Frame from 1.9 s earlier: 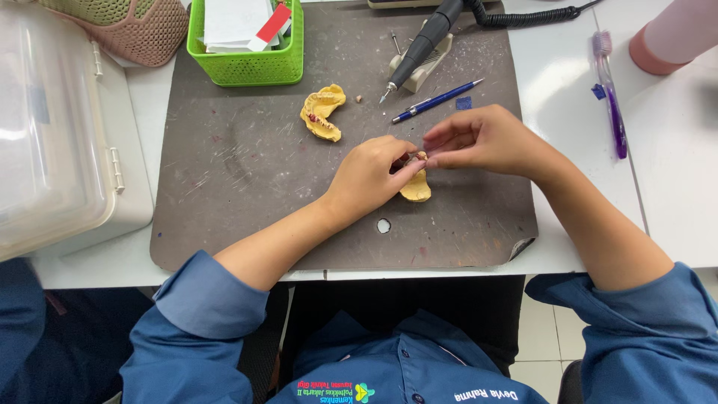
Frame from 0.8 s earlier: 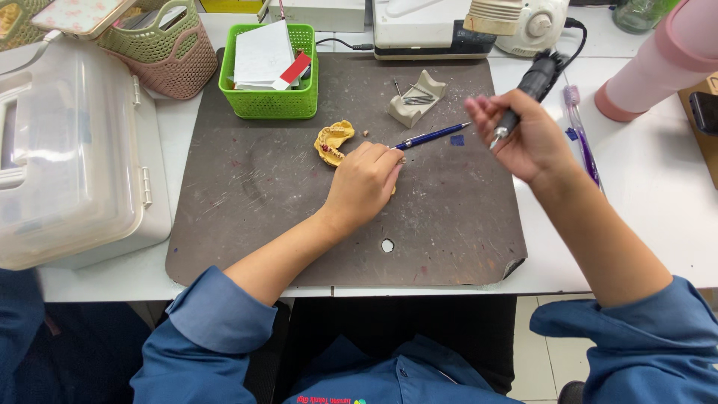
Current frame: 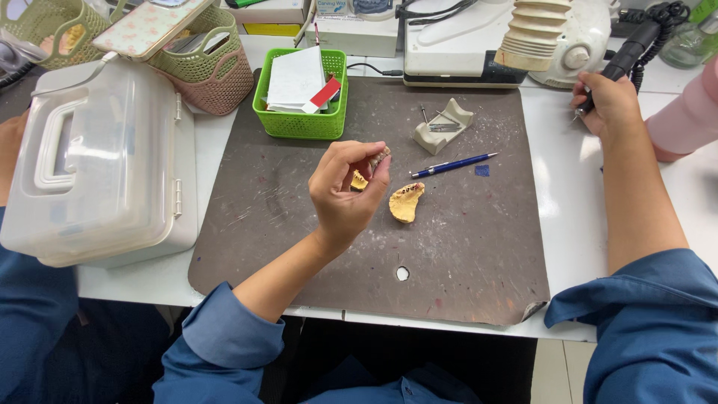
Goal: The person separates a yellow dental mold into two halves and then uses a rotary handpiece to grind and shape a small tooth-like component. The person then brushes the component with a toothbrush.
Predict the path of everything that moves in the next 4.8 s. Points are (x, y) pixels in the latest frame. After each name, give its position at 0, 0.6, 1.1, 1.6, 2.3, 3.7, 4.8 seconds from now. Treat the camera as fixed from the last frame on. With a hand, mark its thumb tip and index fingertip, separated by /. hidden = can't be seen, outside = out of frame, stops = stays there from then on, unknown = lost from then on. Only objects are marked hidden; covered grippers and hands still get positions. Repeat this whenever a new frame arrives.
black rotary handpiece: (623, 62) (622, 48) (676, 55) (608, 196) (577, 238) (567, 239) (576, 230)
small tooth-like dental bridge: (380, 157) (384, 139) (415, 138) (458, 178) (480, 196) stops
left hand: (386, 163)/(381, 146) (389, 150)/(388, 130) (416, 151)/(416, 131) (461, 190)/(457, 173) (484, 207)/(475, 191) (480, 210)/(467, 197) (475, 209)/(467, 193)
right hand: (573, 63)/(589, 60) (572, 53)/(583, 47) (631, 54)/(619, 64) (527, 192)/(543, 176) (503, 222)/(515, 204) (493, 219)/(505, 203) (504, 218)/(516, 199)

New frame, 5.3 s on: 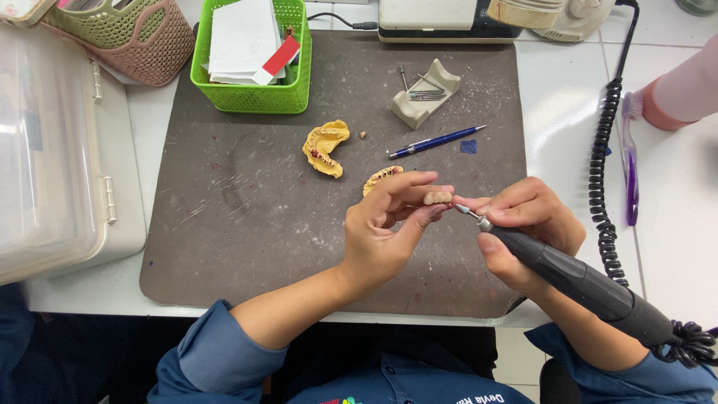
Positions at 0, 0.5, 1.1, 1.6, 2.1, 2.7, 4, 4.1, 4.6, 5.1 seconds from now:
left hand: (433, 210)/(430, 178) (434, 208)/(435, 184) (434, 210)/(435, 187) (432, 210)/(434, 187) (430, 212)/(432, 189) (430, 212)/(432, 190) (428, 217)/(431, 194) (428, 216)/(431, 192) (428, 215)/(434, 192) (428, 213)/(442, 185)
right hand: (483, 234)/(496, 218) (471, 232)/(488, 217) (464, 230)/(477, 214) (462, 231)/(475, 215) (462, 230)/(474, 217) (462, 231)/(475, 214) (462, 235)/(472, 218) (461, 234)/(471, 220) (463, 234)/(476, 219) (466, 233)/(478, 217)

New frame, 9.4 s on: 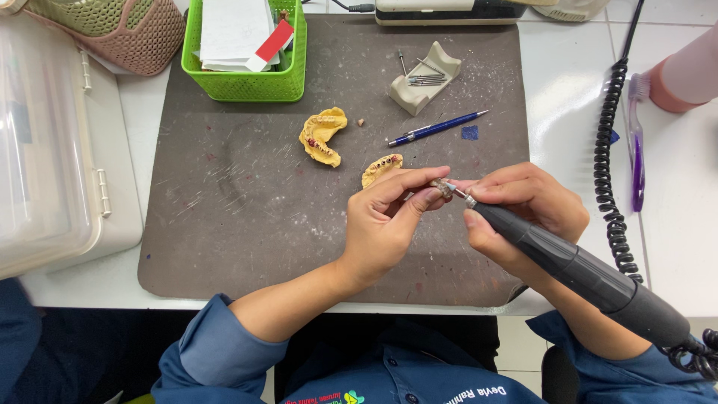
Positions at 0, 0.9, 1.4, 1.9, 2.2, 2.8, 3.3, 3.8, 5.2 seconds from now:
black rotary handpiece: (579, 269) (578, 273) (576, 276) (579, 277) (578, 277) (579, 279) (579, 284) (580, 262) (603, 257)
left hand: (434, 195)/(444, 170) (434, 195)/(444, 170) (433, 196)/(444, 170) (433, 195)/(445, 170) (434, 196)/(445, 171) (433, 195)/(444, 171) (431, 196)/(444, 170) (429, 188)/(435, 166) (431, 199)/(448, 193)
right hand: (468, 216)/(480, 198) (466, 217)/(478, 199) (465, 220)/(473, 200) (463, 219)/(471, 198) (463, 220)/(471, 200) (463, 220)/(470, 201) (462, 222)/(472, 206) (477, 212)/(488, 194) (478, 222)/(487, 211)

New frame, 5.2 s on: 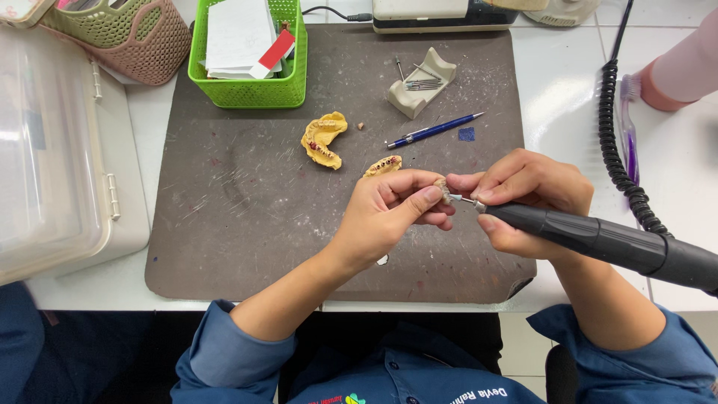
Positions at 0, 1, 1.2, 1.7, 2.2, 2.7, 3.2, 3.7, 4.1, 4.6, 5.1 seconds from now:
black rotary handpiece: (600, 238) (597, 249) (594, 254) (591, 253) (591, 255) (594, 256) (594, 248) (595, 250) (595, 251) (597, 252) (608, 284)
right hand: (479, 211)/(488, 200) (476, 213)/(485, 202) (473, 215)/(483, 203) (473, 215)/(482, 204) (473, 217)/(483, 205) (474, 216)/(483, 205) (476, 216)/(487, 207) (479, 217)/(489, 205) (478, 219)/(489, 207) (480, 218)/(492, 206) (499, 233)/(518, 218)

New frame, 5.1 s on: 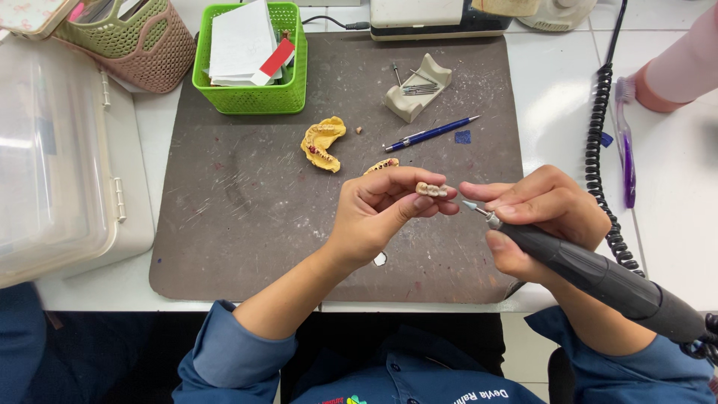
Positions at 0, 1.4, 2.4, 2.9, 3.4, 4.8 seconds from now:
black rotary handpiece: (595, 274) (590, 271) (586, 273) (592, 264) (588, 263) (540, 289)
left hand: (425, 198)/(441, 178) (432, 199)/(448, 186) (431, 198)/(446, 185) (430, 198)/(446, 184) (431, 197)/(444, 183) (434, 214)/(432, 203)
right hand: (490, 227)/(506, 211) (472, 221)/(487, 206) (469, 222)/(483, 205) (473, 221)/(485, 206) (471, 220)/(482, 204) (455, 223)/(474, 211)

